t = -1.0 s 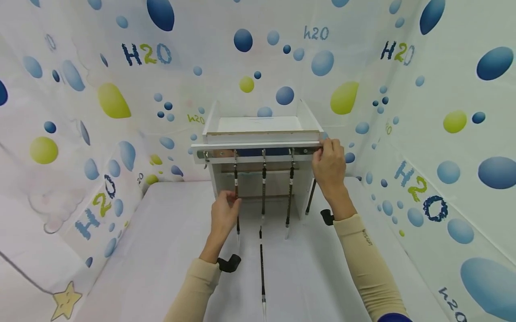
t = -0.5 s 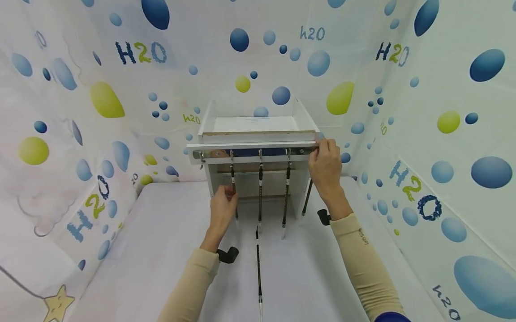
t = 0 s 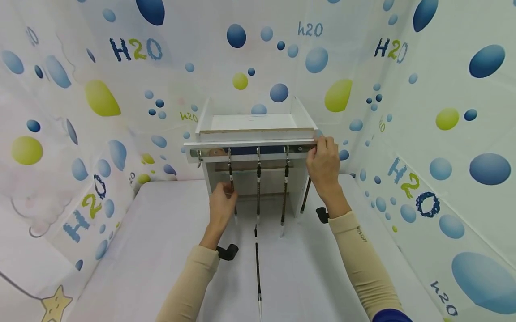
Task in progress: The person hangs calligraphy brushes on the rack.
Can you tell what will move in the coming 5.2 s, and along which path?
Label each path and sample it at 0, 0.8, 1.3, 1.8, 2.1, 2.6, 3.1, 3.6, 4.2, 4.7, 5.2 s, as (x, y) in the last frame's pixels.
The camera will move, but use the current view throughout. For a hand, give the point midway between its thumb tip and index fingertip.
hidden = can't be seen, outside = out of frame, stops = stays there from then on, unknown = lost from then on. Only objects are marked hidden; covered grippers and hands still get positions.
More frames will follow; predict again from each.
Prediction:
dark-handled calligraphy brush: (258, 268) (258, 268) (258, 268) (258, 268) (258, 268) (258, 270) (258, 271) (257, 270) (251, 260) (245, 246) (234, 230)
left hand: (227, 189) (225, 189) (234, 216) (247, 239) (251, 247) (251, 256) (251, 258) (251, 257) (246, 247) (241, 237) (230, 223)

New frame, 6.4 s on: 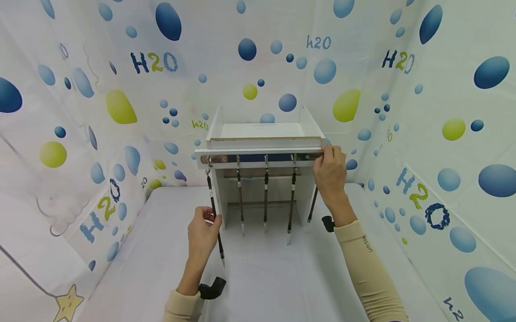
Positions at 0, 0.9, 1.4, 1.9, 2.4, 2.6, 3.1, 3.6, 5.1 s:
dark-handled calligraphy brush: (216, 220) (215, 220) (215, 220) (214, 220) (216, 220) (216, 220) (214, 214) (214, 208) (215, 203)

